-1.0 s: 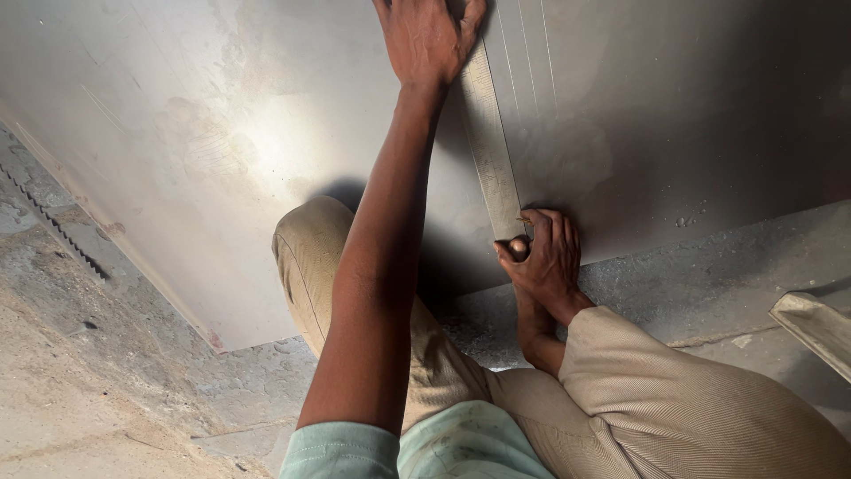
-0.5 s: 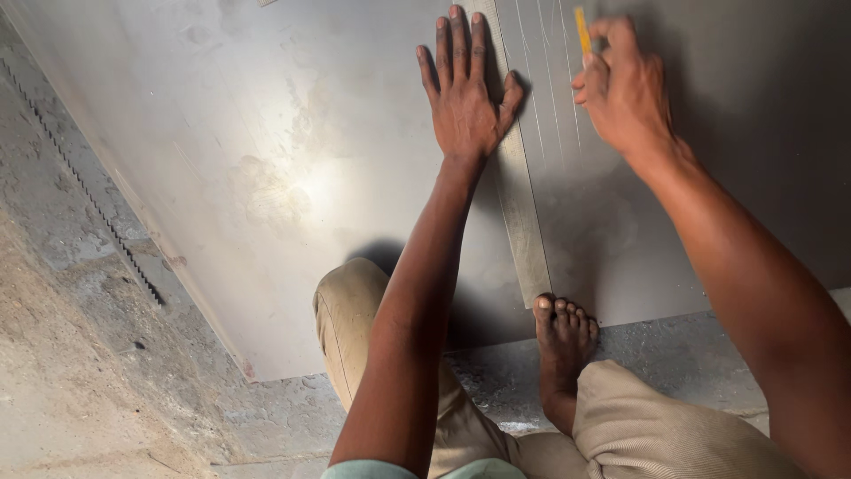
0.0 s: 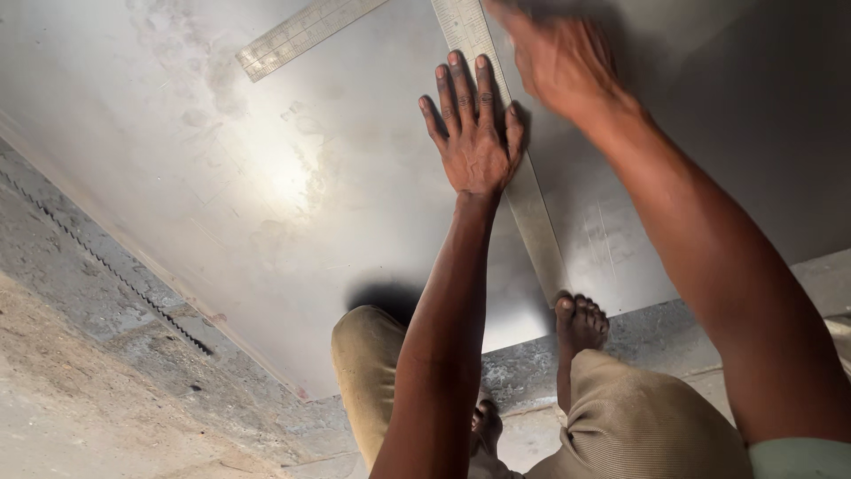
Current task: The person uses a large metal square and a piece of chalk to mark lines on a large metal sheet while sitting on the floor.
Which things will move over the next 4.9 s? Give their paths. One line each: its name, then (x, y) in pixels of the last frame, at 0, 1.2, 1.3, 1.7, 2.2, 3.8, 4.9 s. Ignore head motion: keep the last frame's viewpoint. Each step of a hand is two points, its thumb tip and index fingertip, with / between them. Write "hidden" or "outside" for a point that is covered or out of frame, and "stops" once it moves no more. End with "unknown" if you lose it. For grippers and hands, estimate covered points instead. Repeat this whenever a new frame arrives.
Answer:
long steel ruler: (509, 149) (560, 208) (562, 201) (563, 199) (570, 211) (573, 188) (575, 199)
yellow marking tool: hidden (593, 308) (599, 308) (597, 310) (597, 304) hidden (610, 299)
left hand: (510, 103)/(479, 57) (560, 122)/(508, 77) (565, 123)/(518, 74) (569, 123)/(525, 72) (585, 122)/(530, 92) (574, 112)/(543, 61) (580, 102)/(536, 61)

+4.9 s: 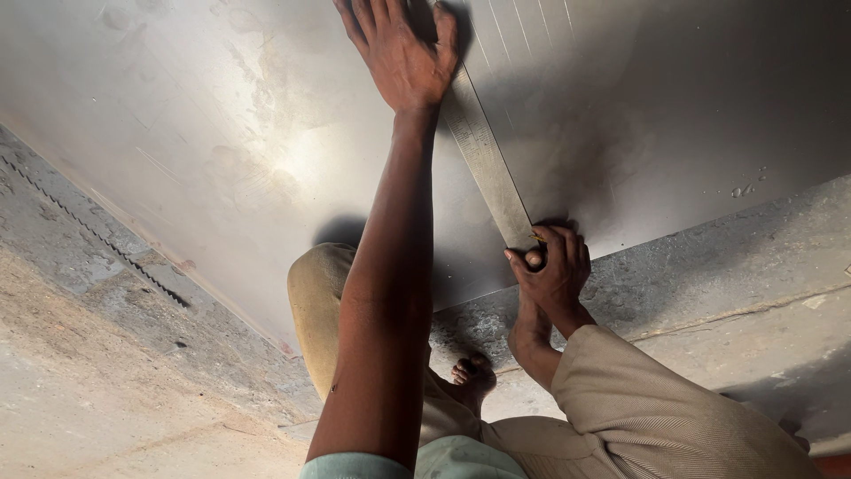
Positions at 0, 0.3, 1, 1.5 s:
long steel ruler: (472, 126) (470, 108) (478, 128) (481, 127)
left hand: (447, 10)/outside (456, 11)/outside (454, 12)/(421, 35) (460, 10)/(426, 35)

